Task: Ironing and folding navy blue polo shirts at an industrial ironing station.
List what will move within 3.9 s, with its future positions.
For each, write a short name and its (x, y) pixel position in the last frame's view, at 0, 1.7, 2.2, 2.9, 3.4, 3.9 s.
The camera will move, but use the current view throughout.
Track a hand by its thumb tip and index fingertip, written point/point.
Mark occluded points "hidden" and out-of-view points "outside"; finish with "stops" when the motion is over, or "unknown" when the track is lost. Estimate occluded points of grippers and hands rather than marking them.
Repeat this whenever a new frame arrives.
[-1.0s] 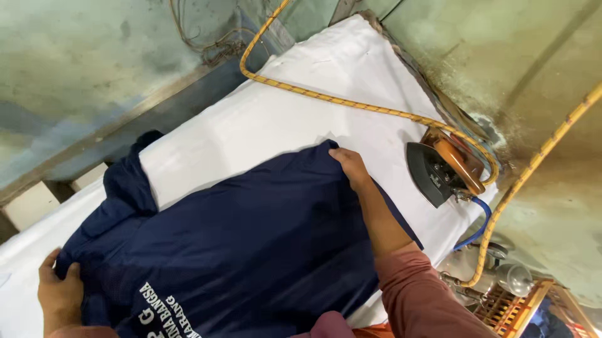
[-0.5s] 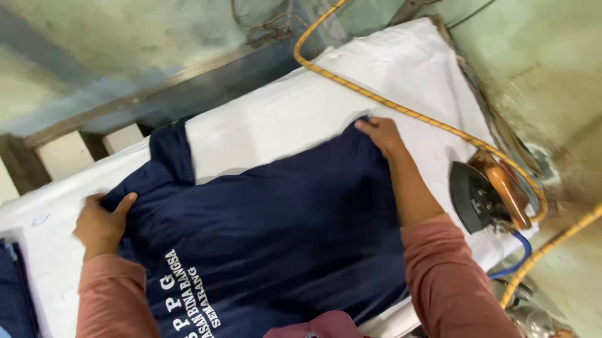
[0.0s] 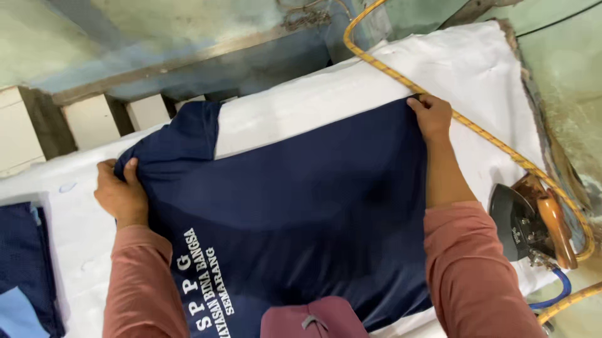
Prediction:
navy polo shirt with white lettering and light blue collar: (277, 235) (284, 262) (286, 262) (287, 256) (307, 265) (297, 256)
left hand: (131, 159)/(118, 166) outside (318, 334)/(293, 308) outside outside outside
right hand: (408, 100)/(415, 109) (460, 282)/(468, 270) (455, 242)/(457, 239) (473, 298)/(475, 287) (429, 258)/(438, 233) (420, 263)/(435, 229)

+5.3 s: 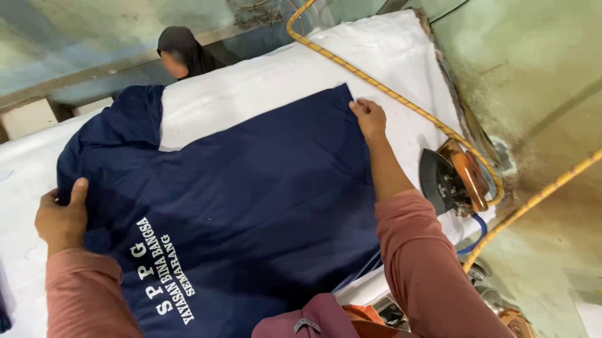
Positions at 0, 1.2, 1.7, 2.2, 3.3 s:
navy polo shirt with white lettering and light blue collar: (228, 223) (231, 220) (229, 215) (234, 224) (246, 226)
left hand: (85, 181)/(60, 193) (234, 229)/(218, 206) (280, 314)/(265, 284) (274, 324)/(273, 318) outside
right hand: (350, 103)/(357, 101) (362, 173)/(368, 150) (406, 226)/(411, 221) (402, 246)/(407, 243) (369, 227)/(380, 203)

